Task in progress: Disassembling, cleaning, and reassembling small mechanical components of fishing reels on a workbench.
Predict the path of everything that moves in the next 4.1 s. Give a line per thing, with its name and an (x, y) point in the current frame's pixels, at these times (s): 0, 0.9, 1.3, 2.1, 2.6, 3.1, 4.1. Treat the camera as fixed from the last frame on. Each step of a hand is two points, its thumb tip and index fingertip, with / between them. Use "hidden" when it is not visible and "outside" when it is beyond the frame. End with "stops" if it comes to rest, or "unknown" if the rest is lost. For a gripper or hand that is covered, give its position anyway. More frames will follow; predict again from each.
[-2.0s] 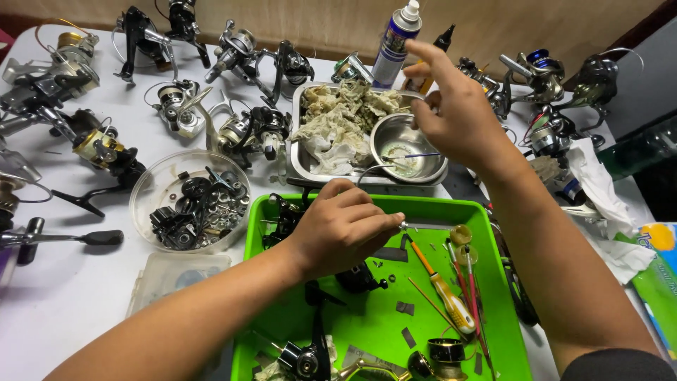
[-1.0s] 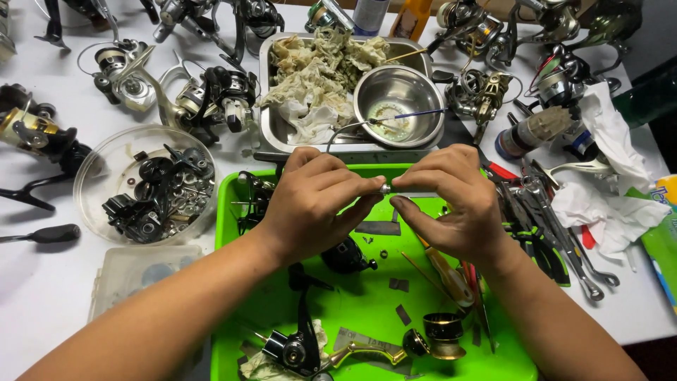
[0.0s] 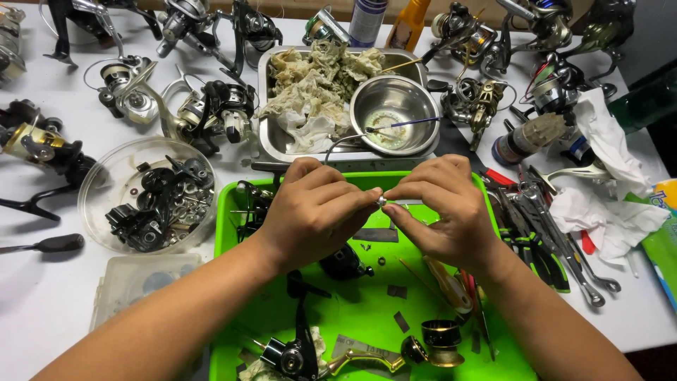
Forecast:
curved silver bail wire with line roller: (330, 150) (331, 151) (329, 151) (361, 163) (368, 197) (394, 235) (409, 247)
left hand: (373, 195)/(376, 198) (374, 196)/(378, 198) (373, 196)/(377, 199) (362, 198)/(369, 201) (331, 169)/(350, 187) (371, 201)/(390, 204) (365, 194)/(370, 188)
right hand: (386, 202)/(388, 198) (387, 202)/(387, 199) (388, 201)/(387, 202) (390, 196)/(400, 190) (399, 220)/(368, 167) (382, 200)/(371, 208) (395, 189)/(383, 190)

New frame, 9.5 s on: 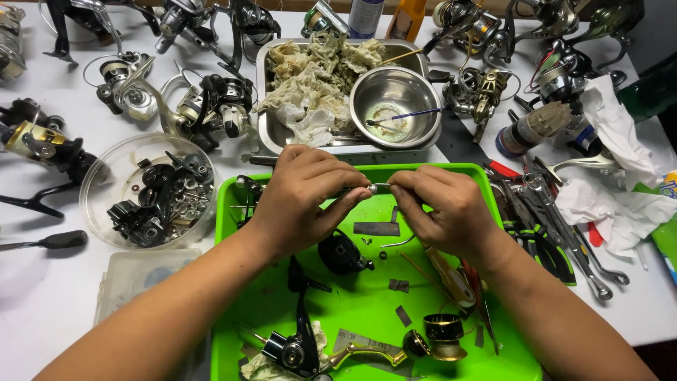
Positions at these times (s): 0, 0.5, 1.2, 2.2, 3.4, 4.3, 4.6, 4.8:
curved silver bail wire with line roller: (407, 238) (408, 238) (407, 238) (408, 239) (375, 236) (383, 239) stops
left hand: (366, 189)/(366, 186) (367, 192)/(370, 178) (366, 191)/(370, 185) (367, 190)/(372, 183) (378, 206)/(379, 194) (379, 209)/(379, 197) (377, 210)/(377, 205) (378, 209)/(381, 203)
right hand: (391, 182)/(383, 182) (393, 180)/(385, 181) (393, 181)/(382, 179) (391, 180)/(378, 177) (369, 205)/(370, 221) (369, 206)/(375, 222) (367, 206)/(369, 222) (370, 205)/(375, 225)

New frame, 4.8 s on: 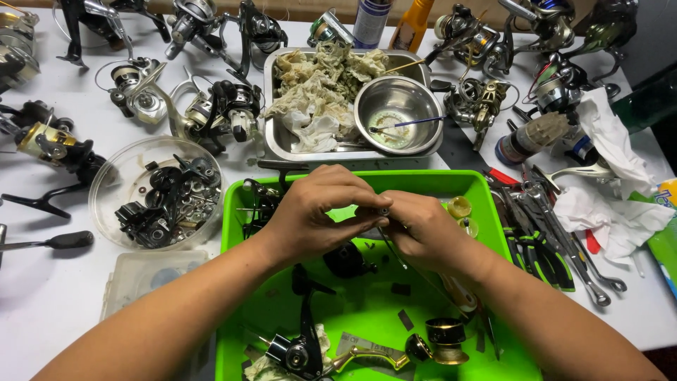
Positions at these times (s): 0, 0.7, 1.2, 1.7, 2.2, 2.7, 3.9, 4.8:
curved silver bail wire with line roller: (388, 242) (381, 244) (386, 244) (397, 244) (406, 237) (403, 237) (406, 238) (400, 240)
left hand: (383, 213)/(387, 207) (381, 214)/(384, 202) (383, 216)/(390, 206) (384, 213)/(391, 200) (375, 202)/(384, 188) (373, 194)/(379, 185) (376, 198)/(380, 187) (380, 207)/(386, 193)
right hand: (375, 209)/(379, 229) (375, 218)/(383, 234) (373, 218)/(383, 232) (377, 212)/(382, 228) (385, 197)/(367, 192) (384, 197)/(367, 194) (380, 201)/(364, 207) (375, 210)/(369, 227)

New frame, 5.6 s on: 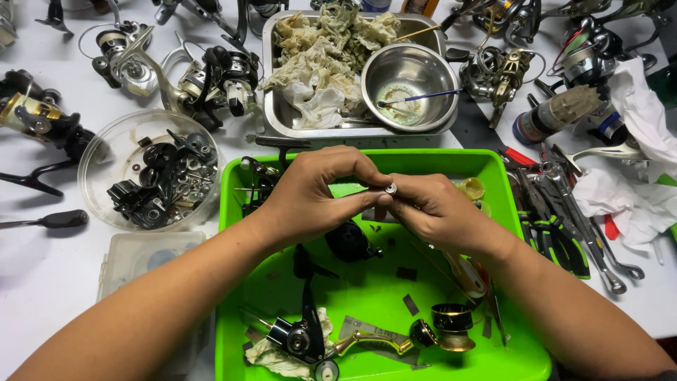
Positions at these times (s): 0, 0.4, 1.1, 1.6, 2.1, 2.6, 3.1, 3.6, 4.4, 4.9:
curved silver bail wire with line roller: (406, 226) (407, 230) (410, 230) (408, 231) (424, 228) (418, 225) (414, 220) stops
left hand: (385, 197)/(389, 183) (387, 194)/(395, 185) (383, 185)/(393, 171) (386, 190)/(391, 174) (381, 180)/(389, 170) (376, 178)/(382, 176) (377, 174)/(384, 167) (377, 173)/(383, 166) (375, 171)/(381, 163) (373, 175)/(382, 158)
right hand: (379, 195)/(376, 212) (381, 200)/(377, 211) (376, 192)/(376, 213) (377, 195)/(379, 216) (396, 179)/(376, 180) (401, 168)/(390, 164) (401, 166)/(389, 160) stops

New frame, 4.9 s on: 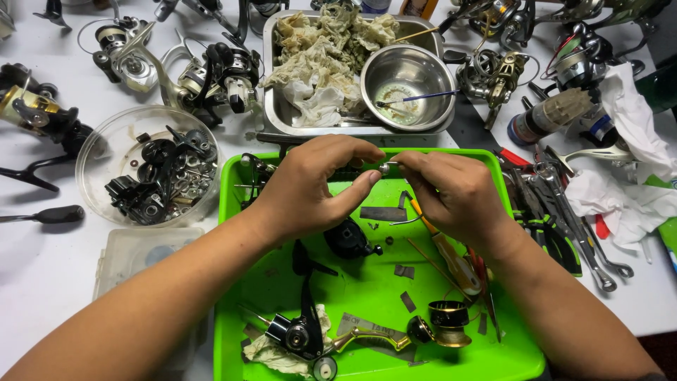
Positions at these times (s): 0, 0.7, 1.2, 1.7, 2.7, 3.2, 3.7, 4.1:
curved silver bail wire with line roller: (414, 218) (412, 218) (402, 218) (407, 230) (402, 197) (404, 208) (400, 198) (380, 200)
left hand: (375, 172)/(384, 156) (374, 170)/(381, 163) (379, 176)/(389, 164) (383, 184)/(395, 167) (378, 177)/(378, 152) (375, 186)/(378, 158) (383, 175)/(397, 169) (371, 157)/(379, 152)
right hand: (402, 162)/(391, 156) (401, 162)/(389, 156) (394, 176)/(383, 171) (387, 194)/(391, 205) (439, 182)/(418, 181) (441, 178)/(418, 194) (420, 187)/(399, 195) (415, 198)/(405, 195)

